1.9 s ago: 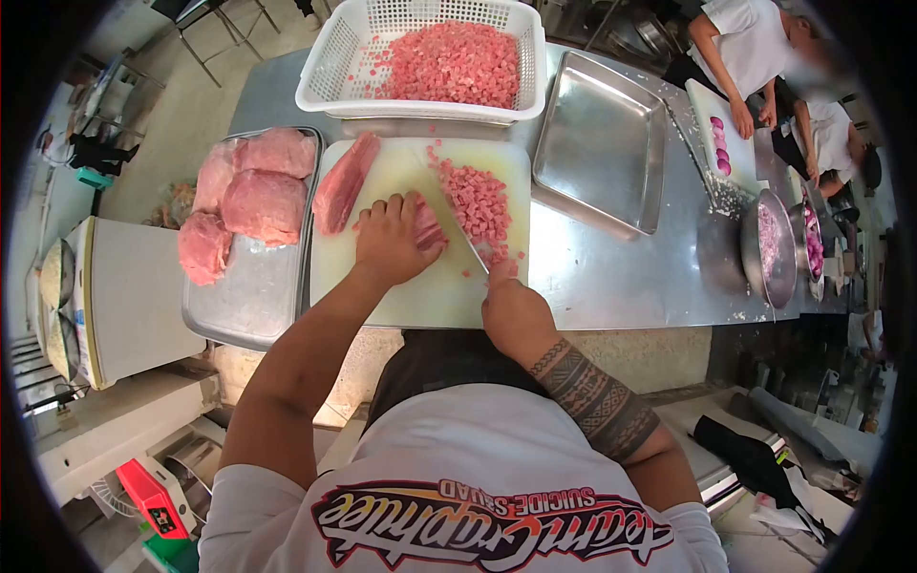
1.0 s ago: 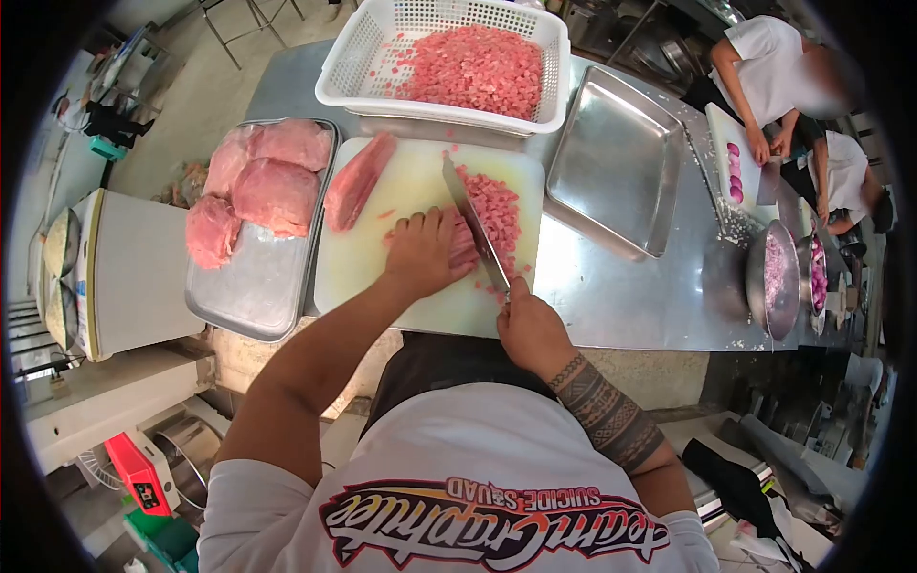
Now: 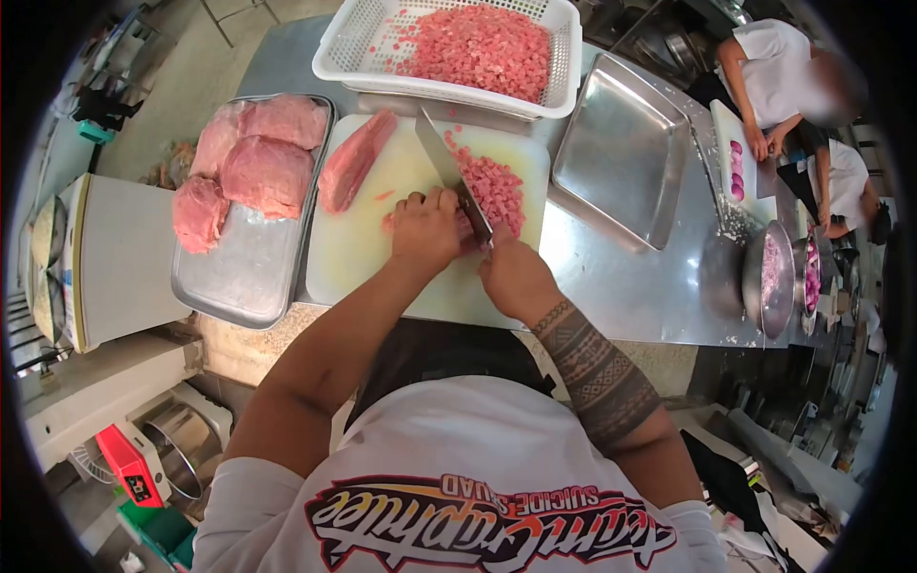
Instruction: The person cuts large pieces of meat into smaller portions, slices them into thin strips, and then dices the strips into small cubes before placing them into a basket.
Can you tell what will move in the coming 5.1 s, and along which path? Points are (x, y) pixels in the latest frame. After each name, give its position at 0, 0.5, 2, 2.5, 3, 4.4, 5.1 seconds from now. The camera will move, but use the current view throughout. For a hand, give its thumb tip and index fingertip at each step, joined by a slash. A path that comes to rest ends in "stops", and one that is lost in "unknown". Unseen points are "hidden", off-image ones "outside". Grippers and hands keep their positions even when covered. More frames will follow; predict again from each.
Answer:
steel cleaver: (456, 179) (449, 183) (439, 188) (462, 214) (475, 239) (460, 231) (449, 232)
bunch of raw meat strips: (444, 225) (440, 224) (434, 228) (437, 223) (439, 220) (430, 220) (423, 220)
left hand: (450, 218)/(446, 204) (451, 216)/(446, 199) (446, 218)/(430, 198) (456, 247)/(437, 192) (429, 207)/(431, 191) (422, 207)/(423, 190) (413, 206)/(416, 194)
right hand: (492, 258)/(499, 245) (483, 267)/(492, 251) (476, 274)/(481, 253) (496, 304)/(507, 290) (514, 340)/(525, 324) (499, 332)/(509, 312) (486, 339)/(498, 318)

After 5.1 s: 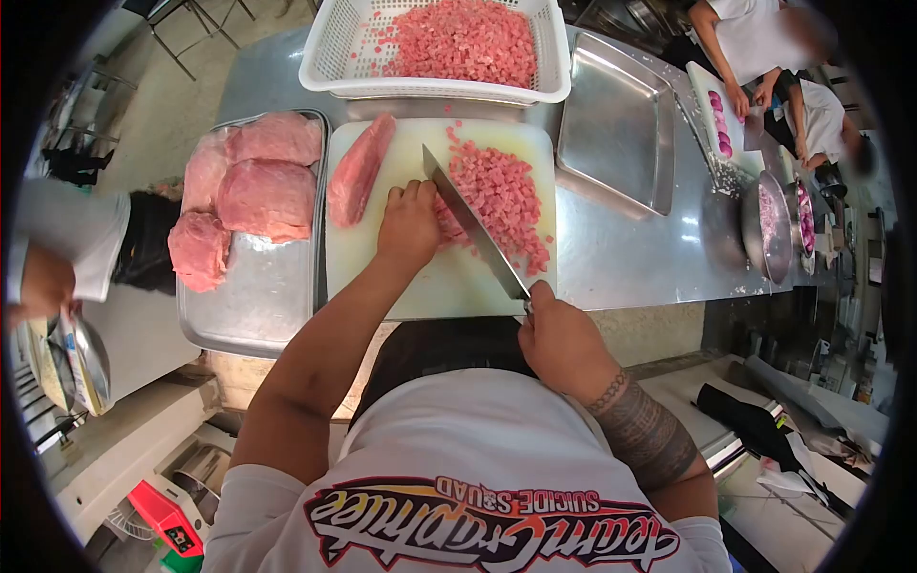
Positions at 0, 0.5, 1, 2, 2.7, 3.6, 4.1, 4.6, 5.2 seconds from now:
steel cleaver: (476, 228) (451, 197) (438, 189) (454, 234) (446, 243) (433, 238) (421, 187) (417, 193) (425, 216)
bunch of raw meat strips: (441, 219) (436, 221) (436, 226) (432, 226) (427, 227) (426, 228) (420, 222) (418, 222) (417, 230)
left hand: (429, 207)/(430, 195) (420, 210)/(422, 194) (423, 215)/(427, 201) (421, 221)/(416, 202) (413, 217)/(413, 207) (411, 215)/(414, 204) (411, 223)/(415, 217) (408, 224)/(411, 222) (409, 230)/(411, 232)
right hand: (531, 327)/(537, 305) (497, 280)/(504, 262) (482, 273)/(488, 253) (504, 334)/(515, 317) (493, 348)/(503, 331) (468, 338)/(480, 326) (442, 278)/(458, 264) (440, 283)/(453, 269) (454, 308)/(467, 291)

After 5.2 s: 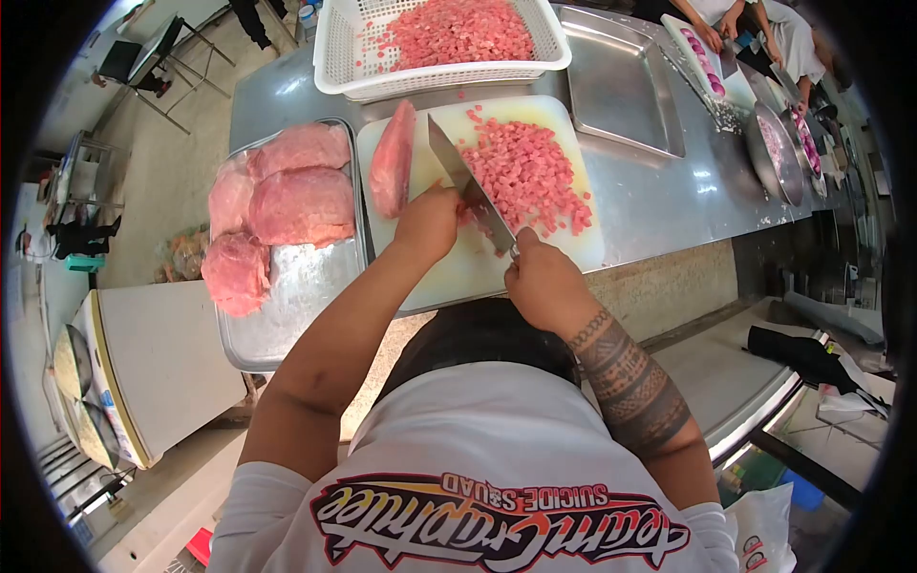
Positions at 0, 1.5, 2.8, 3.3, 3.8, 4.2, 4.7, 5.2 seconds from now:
steel cleaver: (471, 186) (469, 193) (469, 177) (505, 199) (609, 215) (575, 143) (601, 162) (606, 165)
left hand: (453, 210)/(456, 212) (451, 216)/(448, 219) (447, 219)/(449, 217) (534, 247)/(565, 208) (516, 209)/(501, 160) (469, 72)/(453, 66) (494, 94)/(470, 70) (583, 219)/(559, 161)
right hand: (518, 269)/(526, 252) (511, 277)/(522, 260) (502, 254)/(512, 245) (594, 256)/(595, 246) (683, 263)/(681, 244) (622, 210)/(618, 189) (646, 217)/(638, 211) (633, 216)/(634, 214)

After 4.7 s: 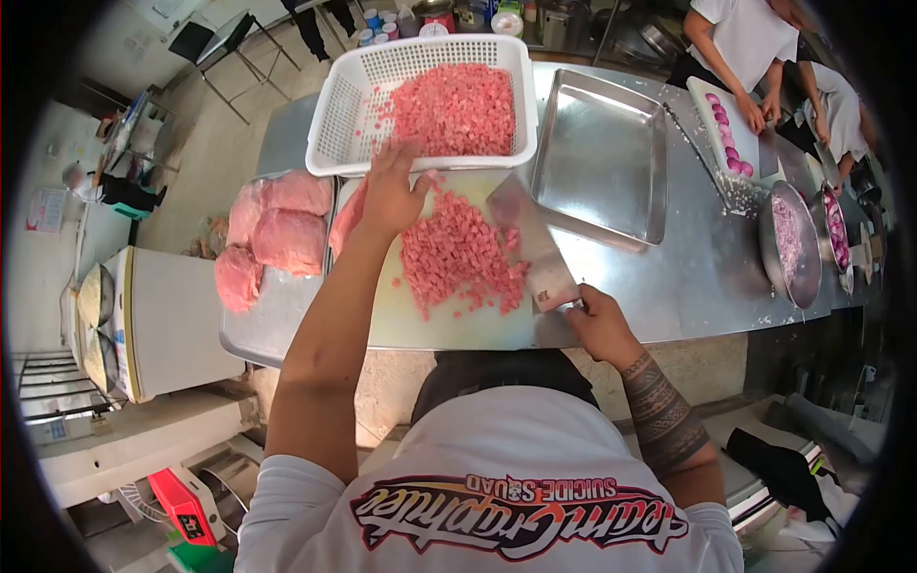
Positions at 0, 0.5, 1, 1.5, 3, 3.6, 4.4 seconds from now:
steel cleaver: (534, 246) (548, 248) (493, 253) (481, 274) (524, 268) (529, 316) (443, 273)
pile of diced meat: (458, 255) (458, 252) (449, 246) (448, 243) (456, 258) (450, 280) (432, 256)
left hand: (433, 173)/(419, 148) (513, 299)/(487, 242) (511, 287)/(485, 240) (510, 290)/(490, 244) (454, 252)/(470, 215) (481, 286)/(506, 257) (454, 302)/(438, 247)
right hand: (570, 309)/(568, 301) (565, 305)/(570, 302) (500, 312)/(509, 308) (506, 331)/(505, 325) (526, 331)/(527, 323) (509, 376)/(512, 368) (437, 339)/(441, 335)

